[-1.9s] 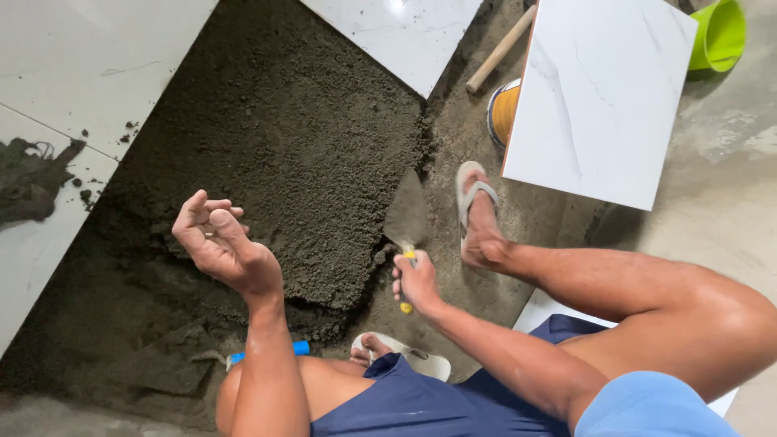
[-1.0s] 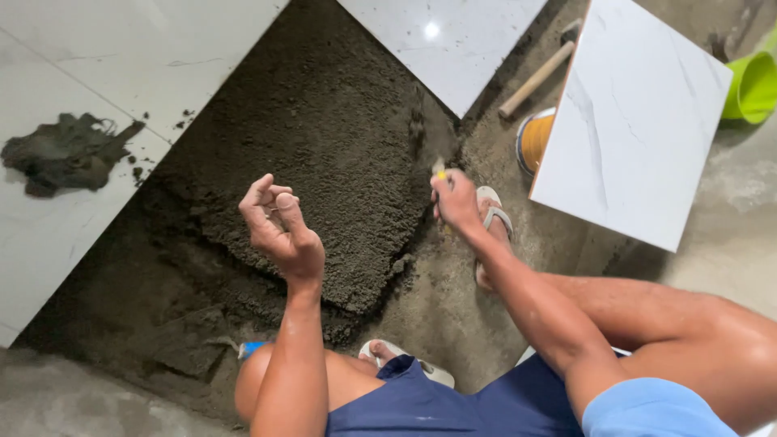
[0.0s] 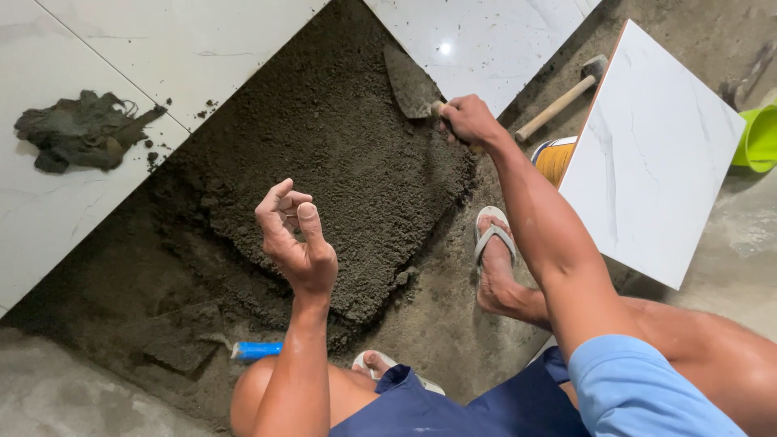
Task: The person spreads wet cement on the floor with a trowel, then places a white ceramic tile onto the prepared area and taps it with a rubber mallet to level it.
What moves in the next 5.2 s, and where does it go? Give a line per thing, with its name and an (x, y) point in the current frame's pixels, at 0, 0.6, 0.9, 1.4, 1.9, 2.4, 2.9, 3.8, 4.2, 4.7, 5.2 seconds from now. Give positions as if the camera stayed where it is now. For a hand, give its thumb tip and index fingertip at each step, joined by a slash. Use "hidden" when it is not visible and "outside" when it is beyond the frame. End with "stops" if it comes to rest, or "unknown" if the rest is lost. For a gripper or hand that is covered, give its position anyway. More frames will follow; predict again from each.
pointed trowel with yellow and black handle: (421, 101) (416, 91) (414, 94) (413, 90) (408, 98) (398, 134) (379, 182) (304, 289) (271, 337) (261, 334) (238, 322)
left hand: (301, 204)/(288, 183) (311, 201)/(298, 179) (314, 200)/(300, 179) (314, 199)/(300, 178) (335, 191)/(324, 175) (381, 233)/(369, 212) (345, 221)/(344, 206) (179, 247)/(222, 264) (199, 242)/(181, 239) (291, 254)/(278, 220) (54, 353)/(54, 332)
right hand: (439, 110)/(439, 128) (433, 100)/(430, 120) (434, 105)/(431, 124) (431, 99)/(427, 118) (432, 110)/(429, 128) (424, 138)/(427, 155) (412, 183)/(416, 200) (262, 333)/(266, 324) (274, 344)/(274, 323) (305, 189)/(265, 203) (244, 352)/(263, 319)

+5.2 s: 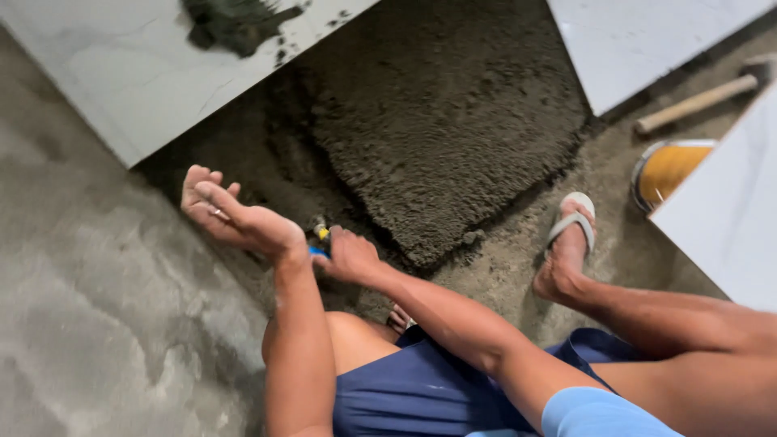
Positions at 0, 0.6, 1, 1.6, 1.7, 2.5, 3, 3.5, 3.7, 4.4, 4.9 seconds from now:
pointed trowel with yellow and black handle: (318, 225) (290, 165) (329, 185) (559, 187) (559, 179) (414, 102) (367, 101) (394, 87) (359, 124) (313, 214) (351, 121)
left hand: (197, 184)/(195, 169) (170, 215)/(166, 199) (199, 195)/(195, 177) (307, 128)/(302, 112) (281, 131)/(275, 116) (201, 196)/(202, 173) (208, 198)/(209, 173) (215, 192)/(219, 165) (198, 204)/(198, 178) (170, 222)/(169, 196) (168, 219)/(170, 194)
right hand: (312, 255)/(333, 233) (292, 187)/(296, 200) (327, 219)/(335, 223) (523, 212)/(527, 221) (524, 202)/(528, 210) (412, 146)/(429, 128) (402, 107)/(413, 112) (421, 103)/(424, 116) (393, 144)/(400, 151) (336, 225)/(341, 233) (371, 159)/(385, 137)

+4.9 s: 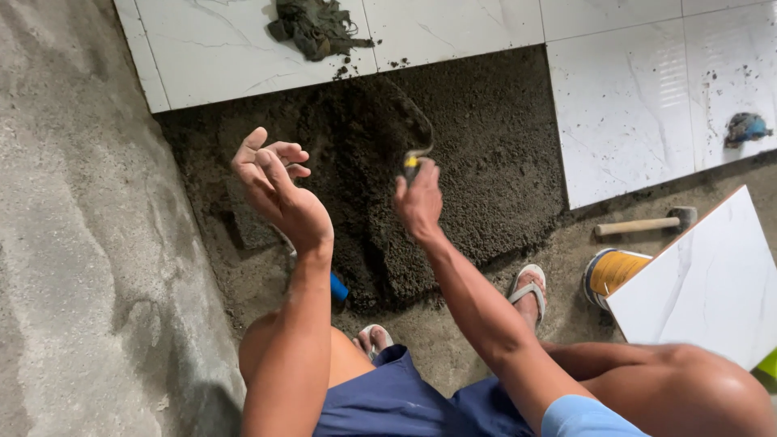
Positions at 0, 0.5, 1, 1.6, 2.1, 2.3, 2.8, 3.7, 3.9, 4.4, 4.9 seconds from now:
pointed trowel with yellow and black handle: (412, 138) (413, 144) (457, 121) (450, 120) (492, 118) (482, 112) (381, 129) (352, 209) (413, 179) (441, 156) (459, 142)
left hand: (259, 155)/(260, 136) (280, 151)/(283, 133) (286, 149)/(288, 131) (304, 147)/(305, 129) (321, 146)/(321, 128) (320, 146)/(319, 128) (316, 147)/(313, 126) (292, 155)/(289, 135) (297, 152)/(293, 134) (305, 152)/(303, 133) (298, 152)/(295, 134)
right hand: (399, 181)/(417, 167) (419, 173)/(424, 169) (463, 148)/(463, 153) (462, 147)/(462, 148) (507, 135)/(498, 143) (491, 122)/(482, 132) (378, 144)/(378, 154) (352, 239)/(357, 237) (409, 210)/(409, 211) (450, 175)/(447, 185) (459, 164)/(454, 171)

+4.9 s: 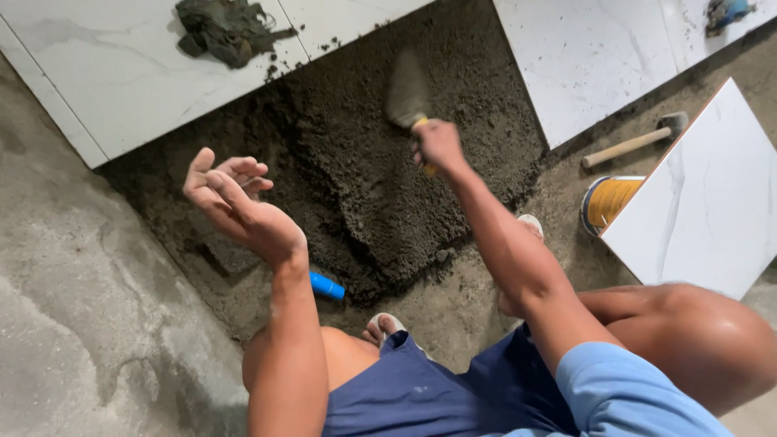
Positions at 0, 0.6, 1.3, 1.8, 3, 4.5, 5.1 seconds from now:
pointed trowel with yellow and black handle: (410, 107) (341, 272) (374, 204) (406, 188) (351, 275) (385, 311) (410, 268)
left hand: (209, 176)/(206, 155) (185, 186)/(185, 167) (211, 172)/(213, 152) (244, 151)/(246, 133) (214, 168)/(215, 149) (160, 232)/(160, 205) (249, 167)/(253, 147)
right hand: (416, 130)/(414, 138) (350, 298)/(350, 299) (364, 248)/(374, 240) (405, 221)/(416, 208) (372, 300)/(370, 307) (393, 326)/(404, 339) (421, 296)/(427, 307)

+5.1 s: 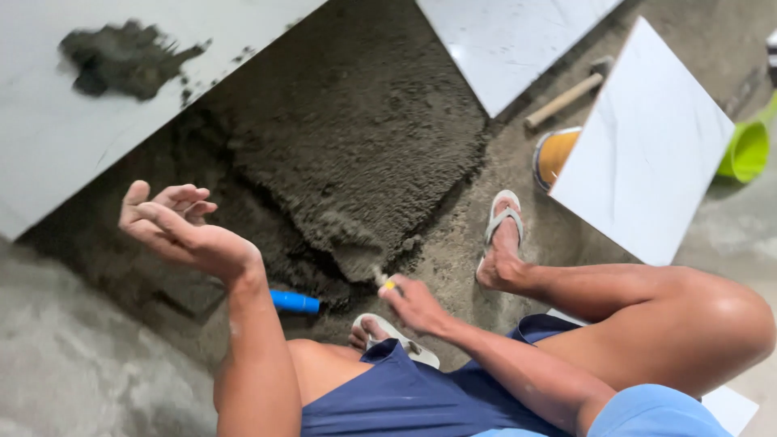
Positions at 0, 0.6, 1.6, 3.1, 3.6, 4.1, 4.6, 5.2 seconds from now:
pointed trowel with yellow and black handle: (367, 265) (498, 136) (477, 126) (485, 127) (477, 128) (471, 126) (446, 136) (439, 188)
left hand: (142, 210)/(147, 187) (260, 129)/(261, 115) (304, 110)/(302, 99) (303, 109)/(302, 97) (300, 112)/(297, 98) (292, 114)/(290, 101) (279, 121)/(278, 107) (267, 128)/(267, 111)
right hand: (383, 289)/(392, 299) (485, 166)/(497, 166) (496, 135)/(497, 146) (502, 136)/(502, 148) (492, 147)/(494, 157) (481, 150)/(484, 159) (458, 158)/(461, 170) (452, 207)/(452, 214)

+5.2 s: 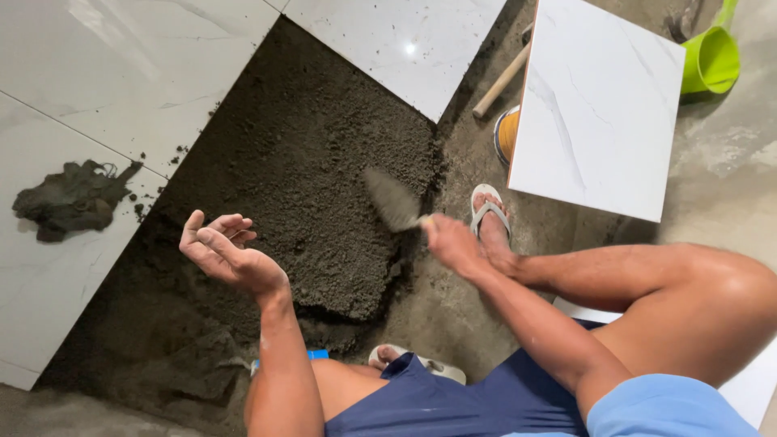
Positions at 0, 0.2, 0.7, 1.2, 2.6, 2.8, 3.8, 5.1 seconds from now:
pointed trowel with yellow and black handle: (403, 210) (412, 213) (446, 267) (400, 282) (436, 190) (449, 185) (397, 280) hidden
left hand: (197, 232)/(196, 213) (200, 228)/(202, 210) (213, 217)/(221, 203) (188, 257)/(196, 239) (224, 216)/(232, 199) (219, 218)/(227, 202) (206, 231)/(213, 211) (424, 168)/(423, 195)
right hand: (419, 225)/(424, 230) (429, 233)/(437, 235) (450, 285)/(456, 289) (388, 294)/(385, 306) (444, 213)/(439, 217) (462, 200)/(468, 207) (427, 287)/(440, 288) (703, 101)/(702, 107)

